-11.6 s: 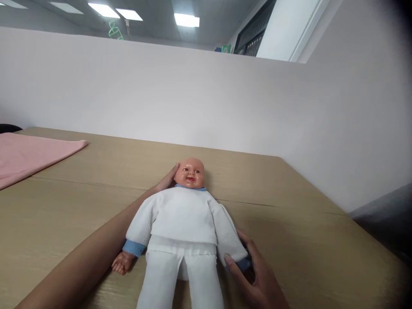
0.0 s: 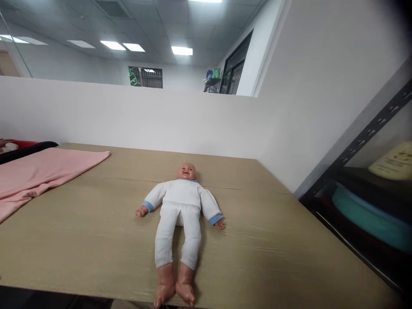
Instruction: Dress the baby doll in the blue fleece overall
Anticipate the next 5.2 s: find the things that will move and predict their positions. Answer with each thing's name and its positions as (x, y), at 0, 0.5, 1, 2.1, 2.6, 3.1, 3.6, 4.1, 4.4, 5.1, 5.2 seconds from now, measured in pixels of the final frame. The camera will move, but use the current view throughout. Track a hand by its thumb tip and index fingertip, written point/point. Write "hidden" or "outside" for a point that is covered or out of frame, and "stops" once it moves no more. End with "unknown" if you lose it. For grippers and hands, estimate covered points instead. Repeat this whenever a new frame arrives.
blue fleece overall: hidden hidden (195, 306) (187, 297) (195, 277) (198, 242) (194, 232) (190, 223) (192, 219) (189, 215) (189, 216)

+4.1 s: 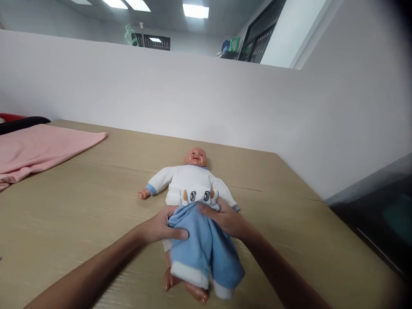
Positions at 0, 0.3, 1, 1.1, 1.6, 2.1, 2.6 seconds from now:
blue fleece overall: (201, 242) (202, 234) (199, 230) (199, 231) (199, 232) (200, 231) (197, 245)
left hand: (186, 235)/(193, 223) (188, 205)/(192, 200) (169, 242)/(194, 210) (173, 240)/(195, 212) (176, 216)/(169, 224) (190, 210)/(187, 196) (183, 231)/(182, 209)
right hand: (193, 204)/(191, 200) (198, 229)/(187, 210) (197, 239)/(183, 214) (197, 243)/(182, 215) (192, 246)/(178, 218) (191, 207)/(191, 195) (187, 225)/(181, 209)

